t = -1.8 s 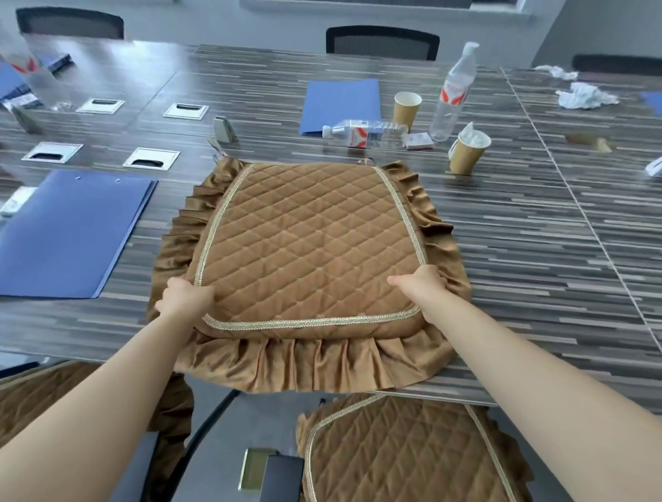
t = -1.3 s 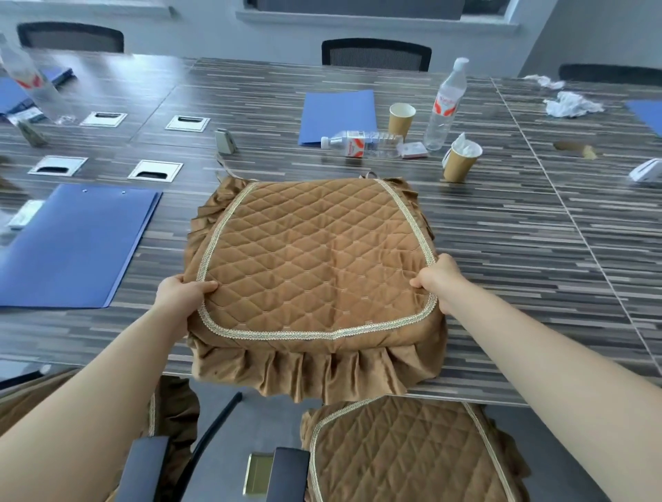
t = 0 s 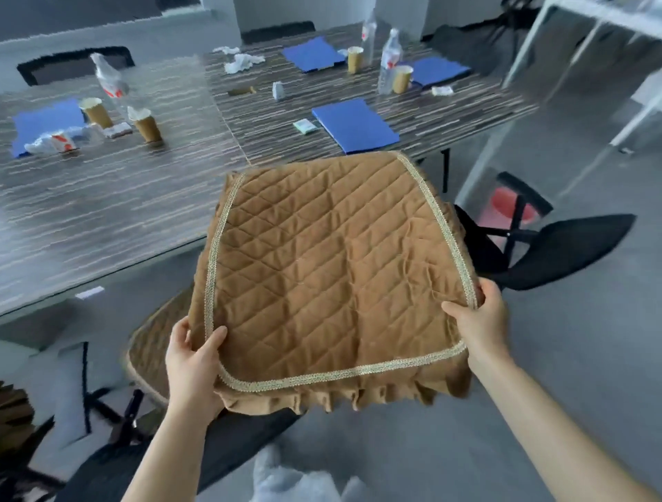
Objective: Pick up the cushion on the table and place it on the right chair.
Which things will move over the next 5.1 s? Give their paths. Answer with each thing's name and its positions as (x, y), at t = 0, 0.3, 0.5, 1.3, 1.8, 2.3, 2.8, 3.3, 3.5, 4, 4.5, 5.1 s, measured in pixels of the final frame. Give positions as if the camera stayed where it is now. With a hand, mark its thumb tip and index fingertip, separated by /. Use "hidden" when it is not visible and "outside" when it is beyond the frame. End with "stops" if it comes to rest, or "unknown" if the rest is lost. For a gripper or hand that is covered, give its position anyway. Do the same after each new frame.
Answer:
brown quilted seat cushion: (336, 274) (487, 273) (561, 244) (609, 130) (619, 121) (616, 143) (566, 130) (538, 89) (527, 97) (502, 104) (470, 182) (448, 214)
left hand: (223, 327)/(210, 315) (365, 287)/(356, 272) (432, 249)/(433, 234) (506, 177)/(483, 178) (545, 192)/(528, 190) (589, 131)/(570, 127) (556, 107)/(551, 123) (532, 73)/(529, 74) (546, 66)/(503, 89) (478, 103)/(464, 107) (442, 220)/(440, 219) (415, 240)/(412, 236)
right hand: (443, 305)/(460, 281) (601, 347)/(628, 332) outside outside outside (618, 103)/(612, 98) (602, 127)/(591, 126) (585, 126)/(583, 120) (575, 130)/(569, 120) (540, 131)/(532, 123) (519, 179)/(524, 176) (490, 201)/(489, 198)

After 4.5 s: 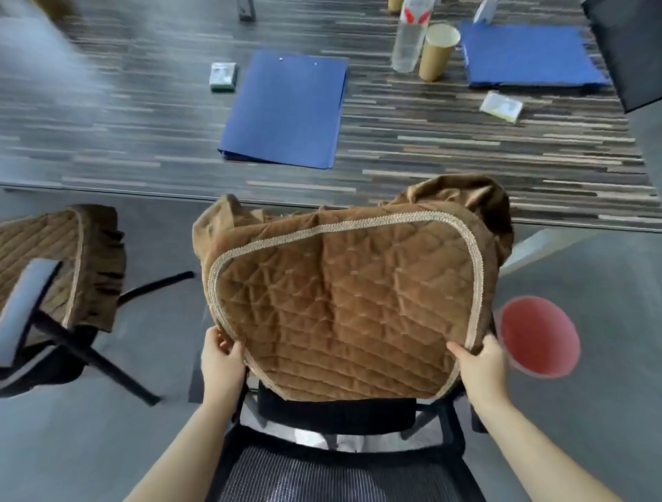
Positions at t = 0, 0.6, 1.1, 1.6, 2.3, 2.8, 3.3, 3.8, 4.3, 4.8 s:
brown quilted seat cushion: (350, 300) (344, 309) (334, 320) (338, 318) (336, 319) (340, 325) (344, 350) stops
left hand: (240, 337)/(237, 334) (263, 318)/(264, 310) (289, 325)/(284, 297) (318, 333)/(312, 307) (289, 360)/(257, 350) (287, 360)/(259, 360) (269, 379)/(263, 367) (281, 321)/(260, 318) (284, 312)/(268, 307) (281, 316)/(270, 313)
right hand: (447, 345)/(461, 347) (425, 329)/(431, 322) (398, 321)/(403, 300) (361, 336)/(361, 314) (397, 344)/(428, 329) (400, 359)/(426, 349) (413, 405)/(427, 397) (406, 322)/(429, 321) (408, 320)/(434, 315) (409, 327)/(433, 312)

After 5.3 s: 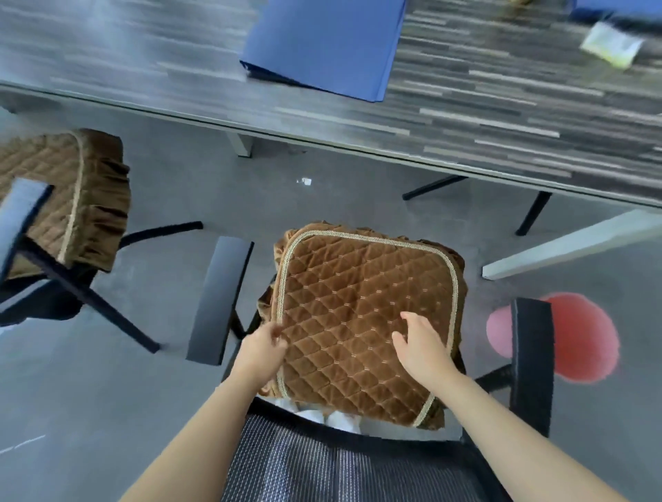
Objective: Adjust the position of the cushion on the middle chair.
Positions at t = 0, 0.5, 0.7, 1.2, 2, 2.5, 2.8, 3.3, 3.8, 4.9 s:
brown quilted seat cushion: (47, 202) (47, 202) (47, 202) (47, 202) (47, 202) (47, 202) (47, 202) (33, 215) (43, 217) (30, 238)
left hand: (282, 339)/(281, 325) outside outside outside outside outside outside outside outside outside
right hand: (394, 328)/(401, 310) (84, 455)/(114, 401) outside outside outside outside outside (33, 231)/(67, 235) (46, 242)/(86, 243) (32, 285)/(61, 288)

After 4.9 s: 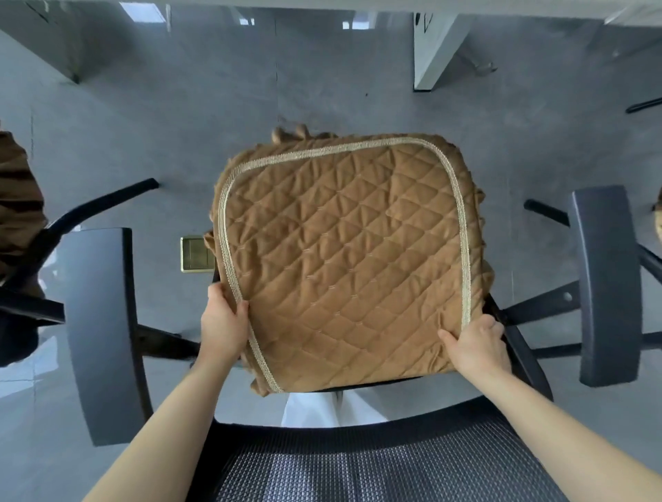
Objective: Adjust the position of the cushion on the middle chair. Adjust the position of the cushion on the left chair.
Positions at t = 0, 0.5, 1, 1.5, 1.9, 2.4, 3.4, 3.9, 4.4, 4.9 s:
brown quilted seat cushion: (350, 264) (346, 267) (352, 292) (360, 277) (360, 285) (361, 280) (382, 237) stops
left hand: (241, 299)/(230, 287) (246, 290)/(217, 265) (250, 270)/(227, 267) (258, 237)/(232, 221) (259, 247)/(235, 239) (253, 242)/(233, 233) outside/(124, 491) unknown
right hand: (443, 330)/(485, 325) (448, 264)/(470, 260) (437, 223)/(487, 217) (454, 212)/(487, 199) (450, 210)/(470, 217) (450, 214)/(471, 219) (245, 461)/(272, 356) unknown

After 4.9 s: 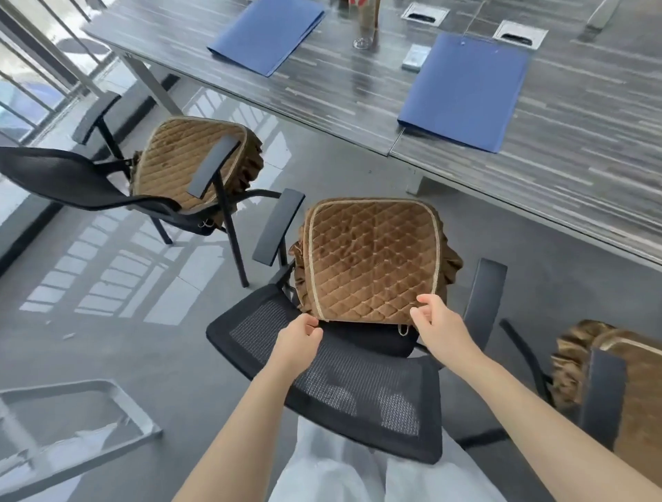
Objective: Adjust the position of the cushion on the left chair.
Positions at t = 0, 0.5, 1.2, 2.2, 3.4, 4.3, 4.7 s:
brown quilted seat cushion: (372, 261) (372, 261) (374, 275) (372, 296) (367, 303) (372, 296) (396, 270)
left hand: (317, 324)/(317, 319) (296, 280)/(300, 280) (320, 273)/(304, 272) (318, 270)/(312, 249) (333, 223)/(323, 221) (327, 260)/(320, 252) (290, 259)/(293, 252)
right hand: (413, 307)/(417, 294) (404, 288)/(411, 290) (419, 279)/(444, 287) (416, 307)/(432, 308) (446, 264)/(462, 263) (413, 282)/(432, 283) (340, 264)/(356, 257)

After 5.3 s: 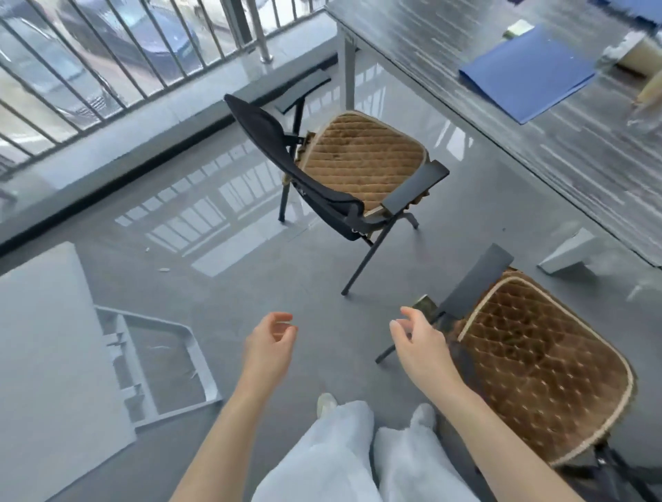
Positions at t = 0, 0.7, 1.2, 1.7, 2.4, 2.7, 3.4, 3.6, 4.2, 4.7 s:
brown quilted seat cushion: (362, 164) (362, 164) (362, 164) (362, 164) (359, 181) (359, 181) (349, 191) (349, 192) (347, 201) (342, 199)
left hand: (290, 329)/(293, 321) (227, 154)/(230, 148) (263, 93)/(268, 91) (297, 114)/(295, 115) (323, 148)/(309, 143) (319, 145)/(312, 142) (310, 147)/(310, 139) (325, 134)/(324, 128) (342, 131)/(334, 127) (338, 130)/(332, 127)
right hand: (395, 320)/(401, 306) (331, 149)/(336, 150) (348, 118)/(354, 127) (368, 138)/(372, 149) (384, 180)/(398, 193) (383, 184)/(403, 194) (370, 205)/(373, 209) (390, 187)/(401, 195) (415, 178)/(424, 191) (410, 180)/(418, 189)

